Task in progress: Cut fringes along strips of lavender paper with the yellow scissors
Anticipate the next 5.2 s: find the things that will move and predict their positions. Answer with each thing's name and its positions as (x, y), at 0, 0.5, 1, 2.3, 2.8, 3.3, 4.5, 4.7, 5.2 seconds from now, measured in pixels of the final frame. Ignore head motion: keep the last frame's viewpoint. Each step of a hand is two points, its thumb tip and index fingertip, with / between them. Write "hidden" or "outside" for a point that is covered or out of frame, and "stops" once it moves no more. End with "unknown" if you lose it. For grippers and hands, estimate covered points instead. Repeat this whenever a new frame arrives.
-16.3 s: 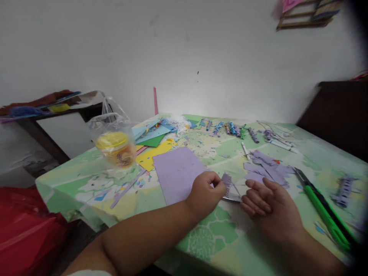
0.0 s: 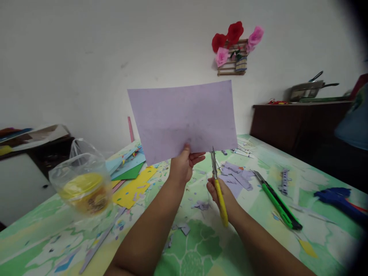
large lavender paper sheet: (185, 121) (192, 123) (196, 123) (192, 119) (202, 140) (206, 145) (179, 116) (189, 122) (218, 127)
scissors with yellow and red handles: (217, 184) (215, 185) (215, 186) (216, 184) (245, 172) (257, 173) (204, 197) (204, 199) (205, 201)
left hand: (190, 142)/(193, 142) (197, 143)/(196, 142) (199, 145)/(199, 142) (191, 142)/(190, 138) (188, 153)/(188, 151) (190, 154)/(186, 154) (165, 141)/(166, 138) (176, 144)/(175, 139) (193, 146)/(192, 145)
right hand: (204, 182)/(204, 178) (200, 185)/(200, 180) (201, 184)/(201, 179) (205, 186)/(204, 182) (225, 168)/(221, 164) (235, 167)/(230, 162) (195, 205)/(196, 203) (193, 206)/(194, 203) (193, 206)/(191, 198)

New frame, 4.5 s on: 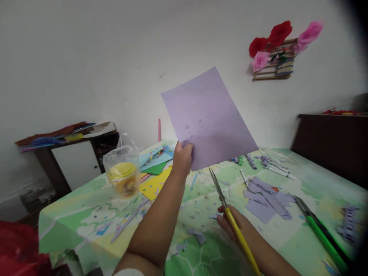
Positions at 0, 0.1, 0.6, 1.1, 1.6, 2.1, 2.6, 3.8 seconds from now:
large lavender paper sheet: (209, 121) (218, 128) (252, 136) (247, 134) (245, 126) (258, 135) (259, 135) (260, 148)
scissors with yellow and red handles: (227, 210) (227, 212) (228, 215) (229, 214) (227, 216) (226, 219) (228, 219) (230, 216)
left hand: (192, 144)/(193, 141) (202, 148)/(202, 143) (221, 153)/(219, 152) (217, 150)/(219, 158) (218, 150)/(217, 159) (223, 152)/(219, 163) (223, 151)/(218, 163) (224, 154)/(221, 165)
right hand: (215, 216)/(217, 214) (213, 217)/(214, 213) (214, 216)/(211, 208) (215, 213)/(213, 211) (214, 216)/(211, 211) (214, 219)/(210, 216) (216, 219)/(210, 211) (217, 214)/(216, 220)

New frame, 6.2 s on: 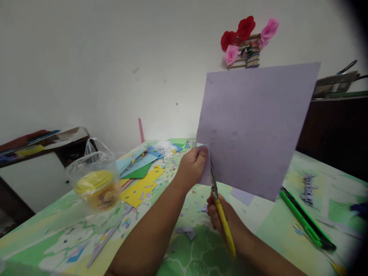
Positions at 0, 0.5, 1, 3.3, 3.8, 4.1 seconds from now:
large lavender paper sheet: (253, 130) (243, 172) (241, 176) hidden (243, 185) (245, 181)
scissors with yellow and red handles: (217, 202) (236, 190) (253, 178) hidden (254, 171) (237, 183)
plain lavender paper strip: hidden hidden hidden (179, 205) (183, 205) (191, 204)
left hand: (205, 149)/(204, 159) (209, 166)/(209, 172) (212, 173)/(212, 179) (196, 196)/(187, 191) (197, 196)/(196, 187) (203, 193)/(199, 191)

